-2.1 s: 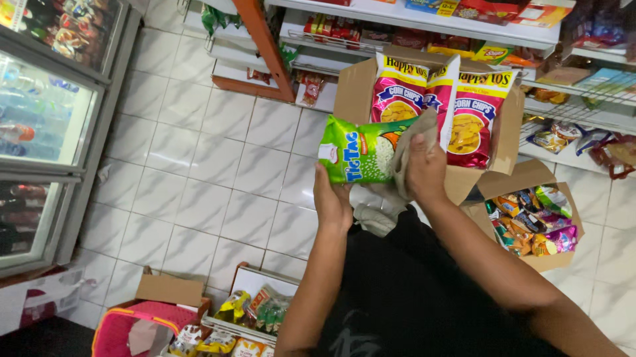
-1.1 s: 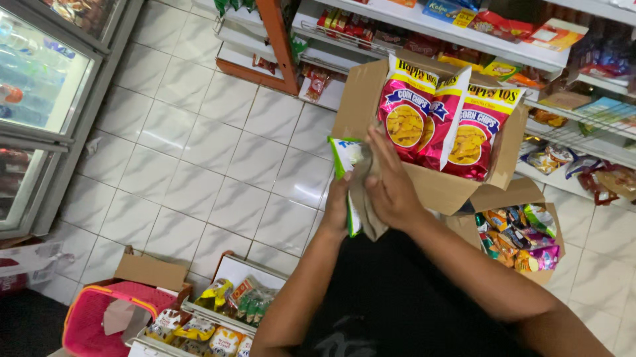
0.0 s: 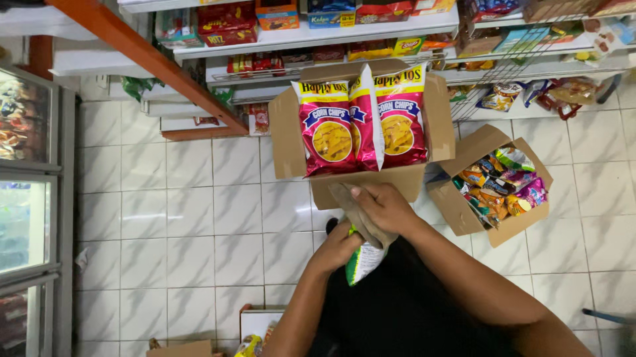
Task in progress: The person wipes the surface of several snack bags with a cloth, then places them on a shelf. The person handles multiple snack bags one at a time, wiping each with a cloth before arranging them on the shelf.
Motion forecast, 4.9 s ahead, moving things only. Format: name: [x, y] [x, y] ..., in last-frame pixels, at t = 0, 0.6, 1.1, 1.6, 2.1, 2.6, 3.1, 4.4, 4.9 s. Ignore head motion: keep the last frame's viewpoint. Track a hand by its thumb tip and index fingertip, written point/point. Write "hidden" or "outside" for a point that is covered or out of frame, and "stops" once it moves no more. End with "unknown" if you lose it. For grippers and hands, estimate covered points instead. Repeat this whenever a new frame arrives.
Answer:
green TicTac snack bag: [364, 256] [388, 189] [408, 164] [415, 171] [423, 172] [418, 201] hidden [402, 149] [422, 157]
gray-brown cloth: [360, 213] [457, 126] [436, 141] [455, 128] [453, 118] [434, 131] [443, 139] [457, 137] [453, 146]
left hand: [365, 235]/[376, 228] [376, 193]/[388, 171] [409, 178]/[410, 143] [402, 181]/[416, 145] [407, 186]/[422, 150] [416, 180]/[425, 175] [411, 153]/[413, 138] [377, 136]/[390, 128] [415, 151]/[385, 133]
right hand: [354, 192]/[354, 200] [485, 116]/[459, 118] [425, 127]/[417, 115] [459, 110]/[441, 111] [453, 108]/[436, 117] [423, 125]/[418, 132] [425, 158]/[413, 129] [463, 130]/[449, 131] [440, 147]/[428, 144]

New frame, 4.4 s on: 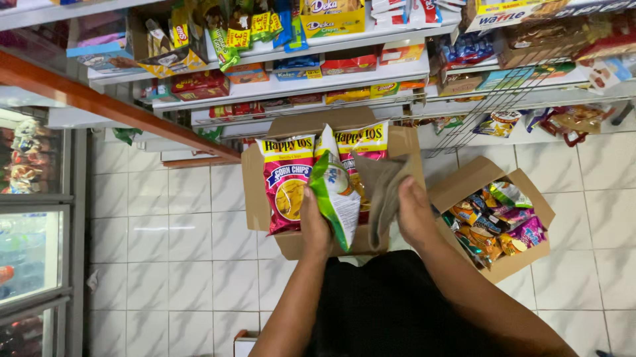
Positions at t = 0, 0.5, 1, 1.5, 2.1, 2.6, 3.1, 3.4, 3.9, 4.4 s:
green TicTac snack bag: [336, 196] [363, 201] [359, 195] [350, 184] [311, 205] [288, 218] [262, 232] [239, 244] [206, 267] [198, 272]
gray-brown cloth: [381, 190] [383, 196] [408, 173] [371, 194] [419, 177] [368, 200] [367, 205] [355, 203] [361, 183] [361, 183]
white and green checkered cloth: hidden hidden hidden hidden hidden [349, 249] [349, 249] [349, 249] [348, 243] [335, 218]
left hand: [307, 187]/[329, 173] [353, 197]/[330, 176] [353, 188]/[353, 180] [357, 194]/[345, 174] [301, 201]/[300, 194] [277, 215]/[276, 206] [252, 230]/[252, 221] [229, 244]/[232, 235] [196, 267]/[200, 260] [188, 271]/[194, 265]
right hand: [394, 180]/[390, 176] [380, 192]/[374, 186] [429, 166]/[413, 179] [369, 184]/[387, 162] [435, 165]/[426, 168] [350, 234]/[354, 196] [346, 198]/[354, 191] [332, 196]/[338, 185] [309, 281]/[317, 273] [303, 224]/[302, 222]

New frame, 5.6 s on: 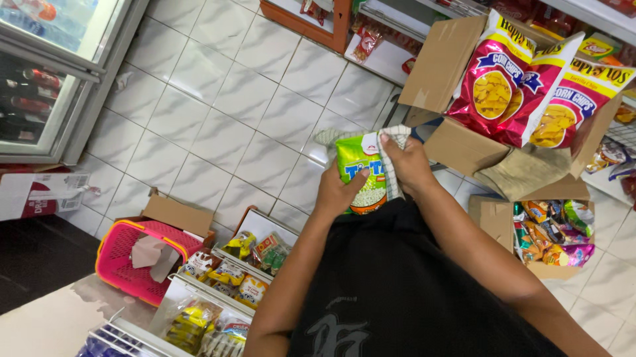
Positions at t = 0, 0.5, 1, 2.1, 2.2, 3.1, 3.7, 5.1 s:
green TicTac snack bag: [362, 172] [368, 165] [362, 154] [317, 91] [310, 88] [247, 18] [252, 29] [223, 30]
white and green checkered cloth: [392, 154] [401, 147] [365, 141] [352, 89] [349, 96] [323, 71] [344, 97] [321, 103]
left hand: [366, 172]/[361, 159] [367, 166]/[354, 154] [369, 159]/[354, 141] [325, 92]/[315, 78] [317, 90]/[309, 72] [257, 34]/[254, 15] [248, 24]/[248, 22] [200, 16]/[214, 18]
right hand: [383, 137]/[377, 142] [415, 123]/[402, 126] [361, 126]/[366, 130] [335, 51]/[336, 52] [332, 46]/[336, 52] [267, 36]/outside [316, 31]/[307, 25] [299, 42]/[288, 50]

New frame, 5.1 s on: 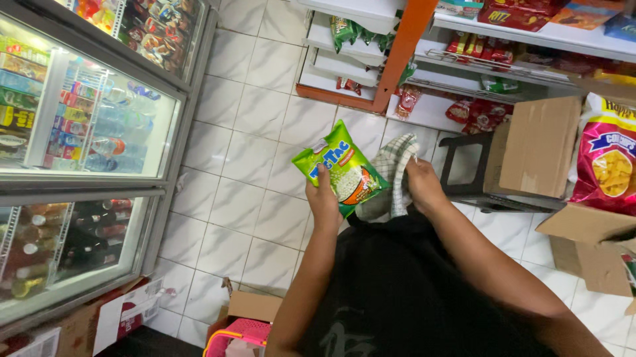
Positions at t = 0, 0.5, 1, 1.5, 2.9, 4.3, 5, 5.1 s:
green TicTac snack bag: [340, 171] [376, 202] [385, 192] [356, 170] [375, 159] [521, 246] outside outside
white and green checkered cloth: [392, 177] [380, 159] [404, 171] [420, 159] [399, 174] [583, 252] outside outside
left hand: [320, 165]/[326, 157] [362, 179]/[379, 182] [362, 185]/[372, 173] [329, 168]/[346, 164] [339, 174]/[367, 162] [520, 242]/[515, 231] outside outside
right hand: [405, 159]/[392, 166] [392, 172]/[389, 154] [413, 151]/[405, 159] [425, 167]/[412, 175] [383, 168]/[382, 159] [600, 248]/[577, 233] outside/[621, 283] outside

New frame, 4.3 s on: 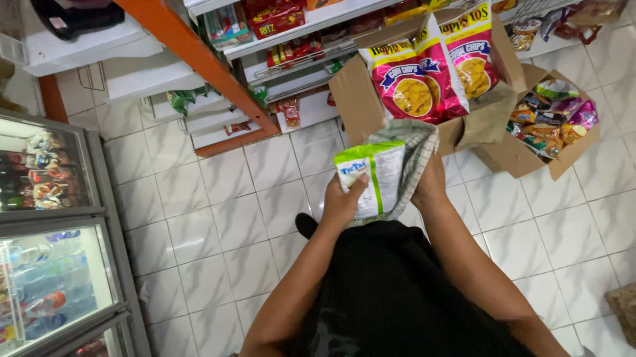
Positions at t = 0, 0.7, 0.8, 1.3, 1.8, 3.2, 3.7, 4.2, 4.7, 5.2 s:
green TicTac snack bag: [372, 178] [472, 175] [478, 176] [470, 183] [460, 162] [436, 162] [447, 203] [452, 210] [500, 183] [440, 166]
white and green checkered cloth: [415, 154] [480, 146] [484, 150] [466, 182] [489, 147] [479, 192] [493, 156] [493, 164] [498, 194] [489, 174]
left hand: [366, 177]/[364, 170] [474, 178]/[466, 162] [477, 175]/[468, 161] [488, 191]/[480, 170] [461, 156]/[452, 151] [416, 150]/[426, 145] [451, 172]/[461, 168] [462, 184]/[470, 191] [495, 201]/[477, 162] [433, 154]/[435, 168]
right hand: [420, 144]/[404, 142] [512, 145]/[472, 154] [531, 147]/[488, 147] [492, 149]/[485, 162] [500, 158]/[493, 145] [530, 162]/[500, 162] [489, 183]/[489, 171] [531, 155]/[512, 164] [545, 155]/[527, 159] [505, 186]/[489, 181]

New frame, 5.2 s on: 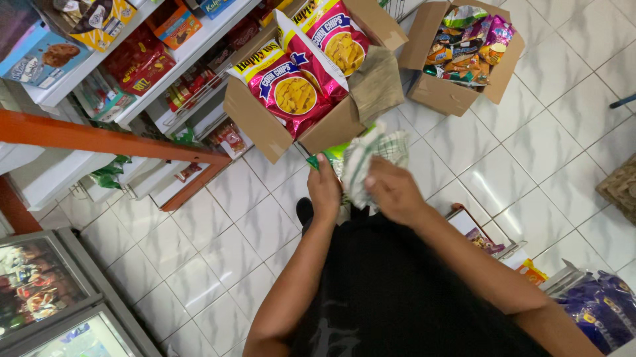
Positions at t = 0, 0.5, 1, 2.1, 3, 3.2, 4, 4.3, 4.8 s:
green TicTac snack bag: [336, 164] [348, 183] [355, 174] [295, 195] [72, 299] [62, 307] [65, 311] [58, 305] [54, 307]
white and green checkered cloth: [371, 162] [370, 161] [389, 165] hidden [194, 232] stops
black barcode scanner: hidden hidden hidden outside outside outside [26, 212] [89, 283] [89, 281]
left hand: [321, 157]/[336, 165] [337, 163]/[346, 170] [315, 161]/[334, 158] [266, 196]/[293, 194] [57, 309]/[69, 299] [44, 322]/[63, 310] [56, 339]/[70, 315] [46, 334]/[59, 311] [43, 337]/[60, 313]
right hand: [369, 181]/[361, 176] [368, 151]/[363, 135] [384, 142]/[378, 145] [285, 170]/[287, 170] [32, 225]/[35, 215] outside [30, 232]/[31, 217] [90, 292]/[83, 282] [88, 293]/[81, 280]

